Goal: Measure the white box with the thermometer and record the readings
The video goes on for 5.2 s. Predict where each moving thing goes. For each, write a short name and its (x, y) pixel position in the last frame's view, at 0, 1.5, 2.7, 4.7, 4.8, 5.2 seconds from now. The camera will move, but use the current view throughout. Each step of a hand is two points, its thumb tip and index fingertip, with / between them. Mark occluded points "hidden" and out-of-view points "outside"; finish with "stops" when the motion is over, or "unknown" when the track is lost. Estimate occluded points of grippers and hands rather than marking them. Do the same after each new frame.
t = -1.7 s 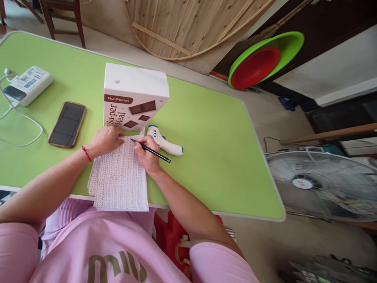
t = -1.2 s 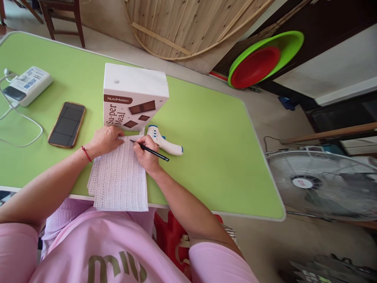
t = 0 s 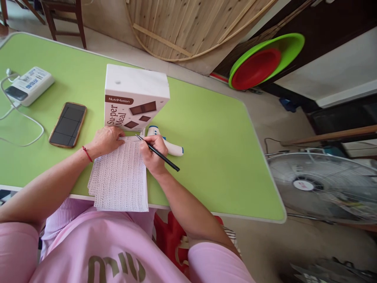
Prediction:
white and blue infrared thermometer: (166, 145) (171, 135) (140, 142) (163, 146) (163, 145) (163, 142)
black pen: (158, 153) (190, 151) (161, 160) (183, 154) (179, 152) (173, 149)
right hand: (141, 140)/(142, 142) (161, 145)/(172, 136) (139, 145)/(148, 144) (160, 152)/(172, 147) (161, 152)/(170, 146) (161, 150)/(166, 144)

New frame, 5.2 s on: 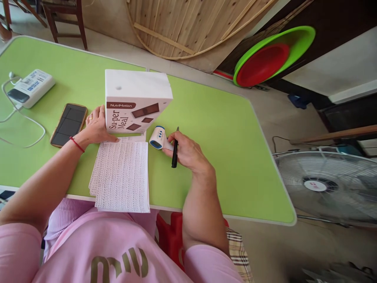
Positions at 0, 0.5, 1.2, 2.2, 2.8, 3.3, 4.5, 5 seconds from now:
black pen: (176, 149) (161, 160) (156, 152) (152, 151) (152, 151) (154, 150) stops
left hand: (116, 142)/(110, 110) (115, 142)/(104, 115) (121, 142)/(117, 142) stops
right hand: (163, 150)/(168, 144) (147, 146)/(136, 137) (136, 142)/(138, 146) (134, 143)/(135, 146) (134, 143)/(136, 145) (136, 143)/(138, 145) stops

